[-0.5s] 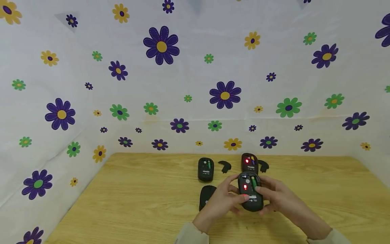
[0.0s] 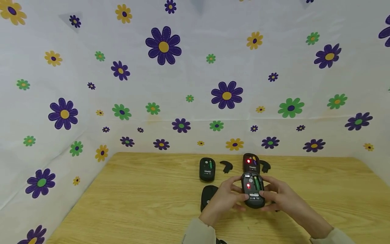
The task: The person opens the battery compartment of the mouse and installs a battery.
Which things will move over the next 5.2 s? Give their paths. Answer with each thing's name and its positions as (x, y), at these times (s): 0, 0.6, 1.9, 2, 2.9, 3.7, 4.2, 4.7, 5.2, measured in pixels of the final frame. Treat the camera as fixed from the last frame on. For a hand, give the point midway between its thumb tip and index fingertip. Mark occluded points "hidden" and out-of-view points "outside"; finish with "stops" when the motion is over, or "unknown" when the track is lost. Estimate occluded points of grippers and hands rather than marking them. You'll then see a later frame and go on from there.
black wireless mouse: (254, 190) (256, 198) (261, 199) stops
green AA battery: (257, 183) (260, 191) hidden hidden (261, 193) stops
left hand: (246, 184) (248, 192) (223, 183) (220, 183) (202, 183) (203, 188) (206, 192) stops
right hand: (259, 182) (263, 195) (254, 182) (250, 183) (224, 188) (220, 190) (218, 194) stops

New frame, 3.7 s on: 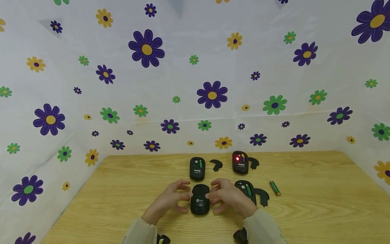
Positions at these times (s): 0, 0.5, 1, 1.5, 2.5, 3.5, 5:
black wireless mouse: (200, 200) (200, 200) (199, 200) (198, 198) (198, 195) (206, 193) (214, 194)
left hand: (193, 187) (196, 191) (196, 192) (195, 189) (195, 185) (200, 190) (209, 185)
right hand: (209, 188) (207, 192) (206, 192) (205, 190) (205, 186) (211, 183) (218, 183)

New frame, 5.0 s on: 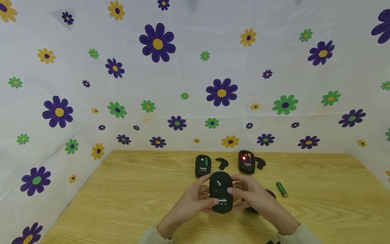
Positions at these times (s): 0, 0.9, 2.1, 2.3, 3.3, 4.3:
black wireless mouse: (221, 192) (230, 198) (229, 200) (229, 200) (207, 196) (212, 196)
black curved battery cover: (224, 178) (233, 183) (231, 177) (233, 172) (228, 183) (228, 191)
left hand: (217, 184) (226, 189) (224, 190) (225, 190) (202, 187) (207, 188)
right hand: (226, 182) (230, 184) (231, 180) (233, 181) (231, 186) (244, 181)

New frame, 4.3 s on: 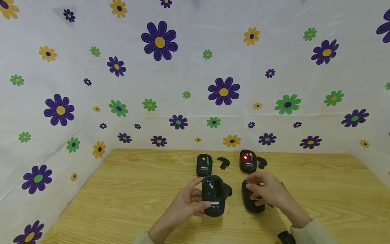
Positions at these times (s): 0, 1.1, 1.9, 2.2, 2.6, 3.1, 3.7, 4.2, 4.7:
black wireless mouse: (213, 196) (218, 197) (217, 197) (217, 196) (217, 196) (219, 197) (222, 197) (224, 197) (228, 196)
green AA battery: (283, 186) (283, 186) (283, 188) (283, 188) (283, 189) (283, 189) (278, 183) (272, 179) (264, 178)
left hand: (209, 187) (213, 187) (213, 187) (213, 187) (212, 187) (214, 188) (217, 187) (219, 187) (222, 186)
right hand: (246, 181) (276, 177) unknown

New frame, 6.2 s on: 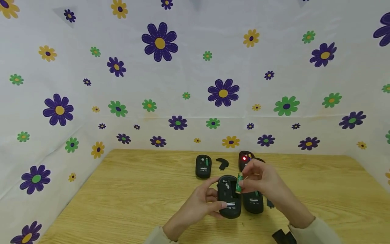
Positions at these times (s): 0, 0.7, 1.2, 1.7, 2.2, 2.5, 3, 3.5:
black wireless mouse: (229, 197) (229, 197) (228, 195) (228, 195) (226, 195) (226, 195) (224, 195) (210, 192)
green AA battery: (239, 183) (233, 189) (233, 188) (233, 189) (232, 188) (232, 189) (229, 188) (215, 184)
left hand: (225, 187) (223, 187) (223, 185) (223, 186) (222, 185) (222, 186) (218, 185) (206, 183)
right hand: (240, 177) (236, 178) (231, 178) (228, 179) (226, 178) (226, 179) (224, 181) (217, 184)

